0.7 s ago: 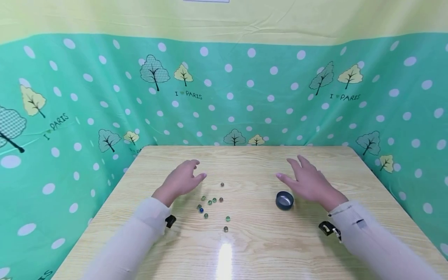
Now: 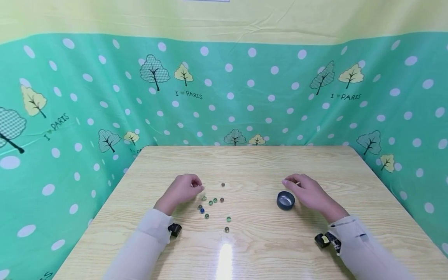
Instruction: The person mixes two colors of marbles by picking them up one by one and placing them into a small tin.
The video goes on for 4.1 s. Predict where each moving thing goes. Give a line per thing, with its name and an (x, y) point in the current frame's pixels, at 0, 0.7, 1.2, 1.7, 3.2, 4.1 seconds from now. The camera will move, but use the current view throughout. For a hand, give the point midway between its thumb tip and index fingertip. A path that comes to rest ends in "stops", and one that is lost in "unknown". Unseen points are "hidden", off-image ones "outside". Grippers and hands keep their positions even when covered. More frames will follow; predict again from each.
pale green glass marble: (204, 198) (204, 198) (205, 198) (205, 198) (224, 184) (247, 183)
left hand: (199, 188) (202, 201) (201, 201) (201, 201) (222, 188) (246, 186)
right hand: (283, 180) (283, 202) (281, 206) (274, 205) stops

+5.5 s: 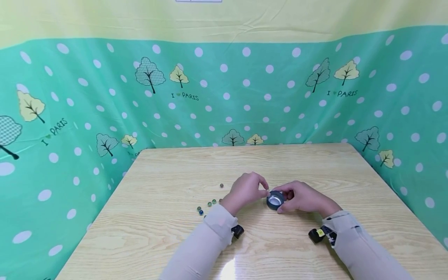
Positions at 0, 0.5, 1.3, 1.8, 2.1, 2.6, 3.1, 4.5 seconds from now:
left hand: (267, 194) (272, 199) (272, 200) (270, 198) (265, 191) (245, 185) (231, 182) (221, 187)

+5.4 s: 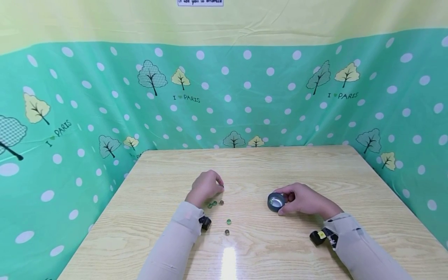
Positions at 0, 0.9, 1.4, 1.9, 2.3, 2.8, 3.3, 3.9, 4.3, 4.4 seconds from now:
small round dark tin: (277, 202) (276, 202) (272, 203) (271, 204) (272, 204) (271, 204) (270, 207) stops
brownish glass marble: (223, 188) (227, 186) (228, 186) (231, 187) (235, 188) (242, 191) (251, 192) (256, 197) (258, 199) (258, 200)
left hand: (220, 190) (224, 189) (226, 189) (229, 190) (233, 191) (240, 194) (250, 195) (256, 200) (257, 202) (258, 203)
right hand: (274, 206) (273, 206) (270, 208) (269, 207) (270, 207) (269, 207) (267, 210) (265, 212) stops

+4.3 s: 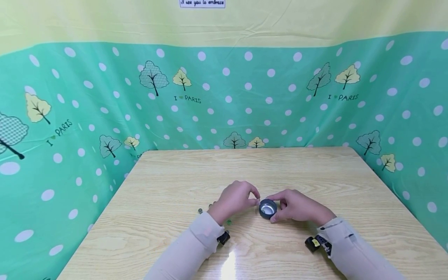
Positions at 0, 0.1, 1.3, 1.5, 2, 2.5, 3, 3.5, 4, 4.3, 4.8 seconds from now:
brownish glass marble: (258, 200) (259, 201) (265, 203) (265, 203) (265, 203) (265, 204) (265, 204) (266, 207) hidden hidden hidden
left hand: (257, 203) (258, 204) (264, 206) (264, 207) (264, 207) (264, 207) (264, 208) (264, 206) (260, 205) (255, 204) (239, 200)

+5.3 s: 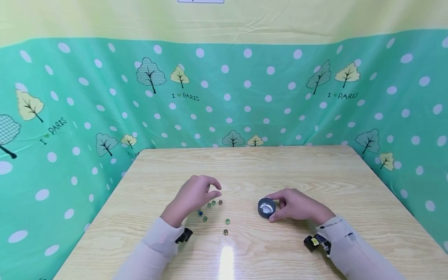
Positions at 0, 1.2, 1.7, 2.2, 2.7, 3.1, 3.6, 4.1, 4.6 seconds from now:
dark olive glass marble: (199, 210) (199, 210) (199, 210) (199, 209) (199, 208) (201, 204) (203, 201) hidden hidden
left hand: (218, 194) (194, 208) (193, 211) (193, 214) (193, 213) (195, 207) (198, 205) (206, 203) (211, 202)

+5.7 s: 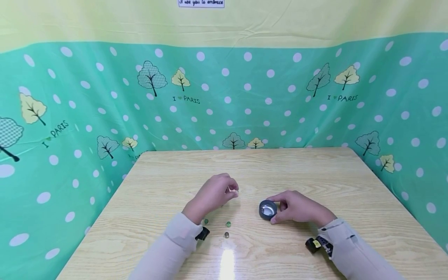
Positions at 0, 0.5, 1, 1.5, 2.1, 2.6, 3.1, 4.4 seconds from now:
dark olive glass marble: (237, 192) (244, 192) (255, 193) (261, 195) (265, 200) stops
left hand: (235, 195) (243, 194) (254, 196) (260, 197) (264, 202) stops

